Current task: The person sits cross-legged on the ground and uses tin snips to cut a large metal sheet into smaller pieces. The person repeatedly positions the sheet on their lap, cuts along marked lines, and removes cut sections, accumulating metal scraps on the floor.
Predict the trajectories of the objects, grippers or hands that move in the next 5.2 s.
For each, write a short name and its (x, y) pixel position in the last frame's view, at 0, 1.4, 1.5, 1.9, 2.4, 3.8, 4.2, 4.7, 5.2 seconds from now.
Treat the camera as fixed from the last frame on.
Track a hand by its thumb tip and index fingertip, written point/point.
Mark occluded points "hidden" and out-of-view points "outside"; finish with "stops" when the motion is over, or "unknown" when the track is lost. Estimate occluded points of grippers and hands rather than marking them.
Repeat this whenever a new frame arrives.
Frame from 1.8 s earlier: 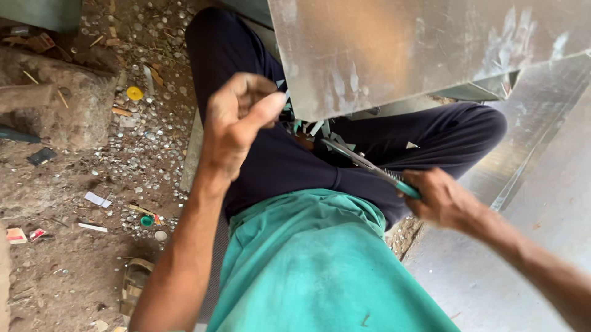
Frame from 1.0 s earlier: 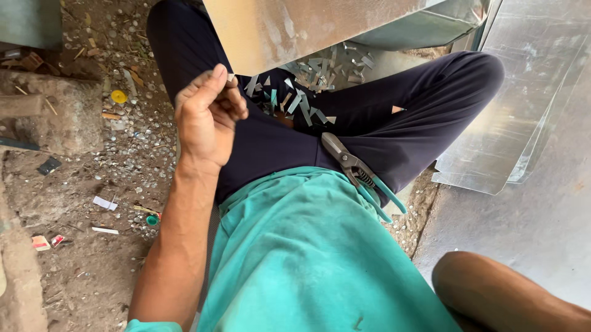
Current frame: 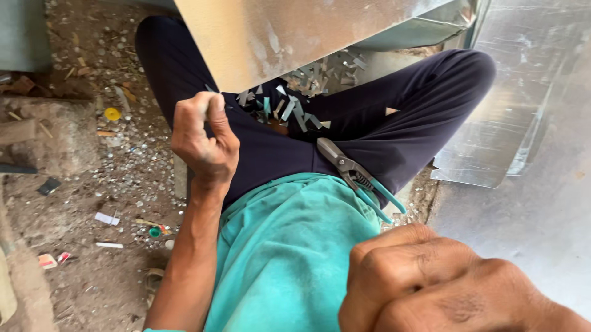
tin snips with teal handles: (356, 175) (371, 175) (362, 168) (340, 156) (346, 158) (362, 174) (297, 144) (306, 137) (305, 132)
galvanized metal sheet: (291, 32) (351, 47) (358, 58) (369, 71) (362, 87) (304, 62) stops
left hand: (213, 95)/(212, 99) (298, 86)/(310, 88) (280, 99)/(288, 95) (297, 106)/(301, 103) (311, 59)/(310, 71) (262, 77)/(257, 70) (250, 117)/(251, 115) (255, 117)/(256, 115) (260, 123)/(259, 122)
right hand: (480, 329)/(438, 323) (389, 224)/(371, 193) (383, 228)/(360, 198) (342, 211)/(333, 195) (346, 199)/(342, 204) (374, 216)/(363, 203) (336, 199)/(307, 169) (335, 181)/(333, 183) (343, 171)/(339, 174)

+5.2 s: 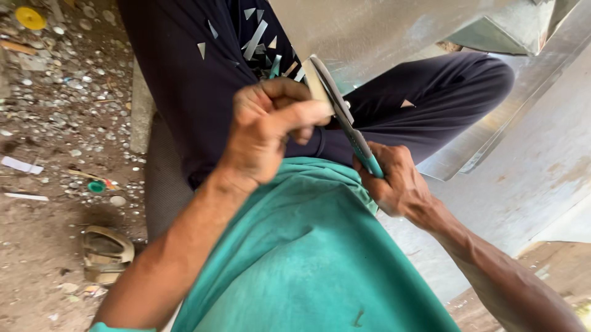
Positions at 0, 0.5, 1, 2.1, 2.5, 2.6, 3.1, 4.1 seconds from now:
tin snips with teal handles: (347, 120) (399, 161) (409, 138) (388, 144) (389, 128) (387, 128) (390, 163) (363, 112)
galvanized metal sheet: (379, 32) (356, 22) outside outside outside outside outside outside
left hand: (315, 107)/(313, 103) (354, 93)/(364, 51) (445, 109)/(440, 96) (432, 100)/(426, 88) (433, 102)/(427, 92) (440, 104)/(434, 92) (376, 90)/(374, 69) (315, 75)/(310, 47)
right hand: (371, 172)/(363, 173) (386, 207)/(375, 201) (375, 190)/(375, 151) (362, 208)/(357, 166) (364, 183)/(359, 175) (361, 182)/(356, 177) (374, 213)/(363, 186) (395, 163)/(379, 152)

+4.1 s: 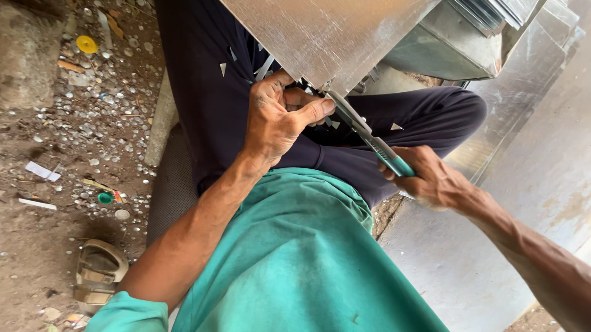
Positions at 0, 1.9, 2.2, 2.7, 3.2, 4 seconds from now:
tin snips with teal handles: (369, 138) (388, 152) (403, 166) (355, 115) (362, 110) (408, 147)
galvanized metal sheet: (328, 37) (531, 108) stops
galvanized metal sheet: hidden hidden outside outside outside (359, 24)
right hand: (403, 182)/(386, 173) (375, 192)/(368, 187) (386, 202)/(377, 195) (357, 180)/(338, 157) (364, 174)/(346, 149) (387, 204)/(378, 172)

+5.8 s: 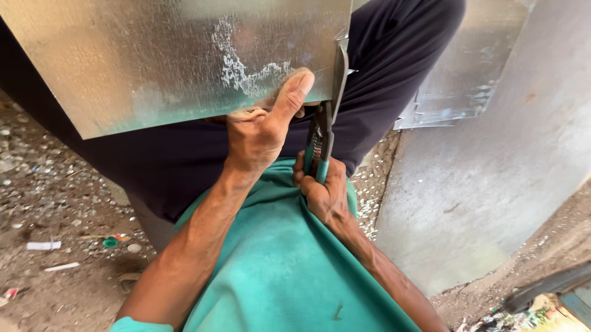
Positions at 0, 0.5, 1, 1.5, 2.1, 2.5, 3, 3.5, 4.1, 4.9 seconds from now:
tin snips with teal handles: (330, 118) (301, 125) (306, 115) (244, 100) (259, 138) (252, 122) (316, 140) (365, 138) (349, 138) (346, 150)
galvanized metal sheet: (189, 55) (118, 70) (96, 60) (66, 61) (91, 58) (115, 56) (130, 41) (164, 30) (258, 68) (277, 73)
left hand: (302, 91)/(301, 77) (174, 96)/(176, 98) (142, 122)/(111, 106) (98, 133)/(64, 99) (122, 123)/(104, 95) (145, 116)/(129, 94) (182, 114)/(166, 99) (231, 94)/(247, 85) (328, 109)/(336, 101) (268, 104)/(276, 94)
right hand: (309, 185)/(299, 173) (335, 170)/(326, 143) (344, 176)/(308, 139) (298, 153)/(272, 123) (288, 200)/(258, 165) (270, 178)/(269, 172) (331, 195)/(326, 192) (347, 190)/(333, 173) (338, 195)/(328, 183) (336, 206)/(326, 197)

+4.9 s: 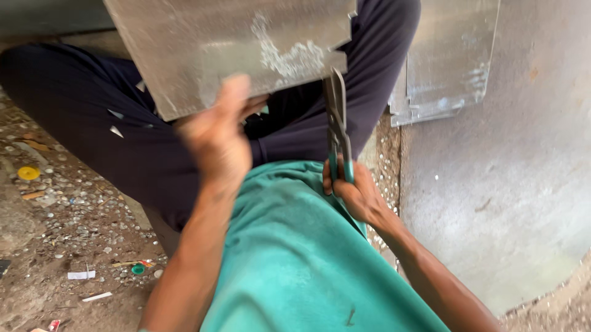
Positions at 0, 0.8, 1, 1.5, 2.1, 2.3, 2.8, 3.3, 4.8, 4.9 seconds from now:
tin snips with teal handles: (339, 129) (274, 131) (300, 144) (317, 126) (228, 113) (210, 109) (217, 100) (301, 122) (237, 92) (260, 105)
galvanized metal sheet: (235, 48) (262, 44) (234, 12) outside outside outside outside outside hidden (211, 6)
left hand: (237, 83)/(244, 74) (185, 130)/(163, 119) (118, 23)/(144, 65) (70, 96)/(79, 71) (49, 137)/(41, 126) (43, 139)/(43, 131) (46, 150)/(33, 160) outside unknown
right hand: (339, 188)/(328, 181) (316, 174)/(315, 174) (328, 183)/(328, 184) (331, 168)/(328, 167) (290, 160)/(261, 141) (264, 148)/(247, 128) (261, 111)/(261, 110) (337, 152)/(335, 153) (288, 143)/(285, 143) (310, 150)/(295, 147)

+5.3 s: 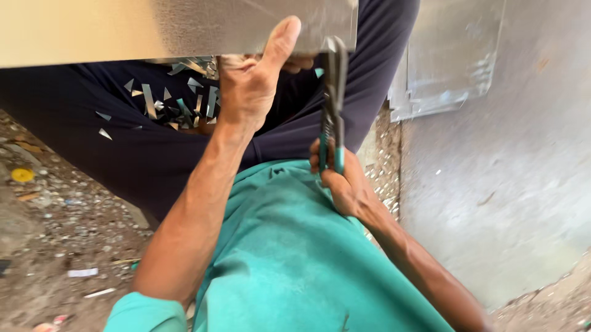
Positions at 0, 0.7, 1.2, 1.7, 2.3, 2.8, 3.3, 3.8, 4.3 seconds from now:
tin snips with teal handles: (333, 111) (315, 130) (259, 120) (266, 112) (335, 119) (338, 100) (347, 85) (334, 94) (323, 94)
galvanized metal sheet: (185, 28) (205, 39) (171, 52) (172, 48) (182, 39) outside outside outside outside
left hand: (289, 32)/(293, 27) (217, 26)/(222, 26) (177, 117)/(130, 73) (182, 116)/(148, 73) (197, 103)/(205, 101) (343, 23)/(340, 20) (363, 19)/(361, 17) (263, 53)/(261, 48) (286, 60)/(289, 62)
right hand: (328, 177)/(313, 152) (338, 182)/(333, 179) (309, 177)/(269, 146) (309, 157)/(303, 157) (346, 172)/(344, 173) (325, 170)/(310, 136) (327, 156)/(320, 143) (355, 142)/(353, 139) (333, 147)/(330, 145)

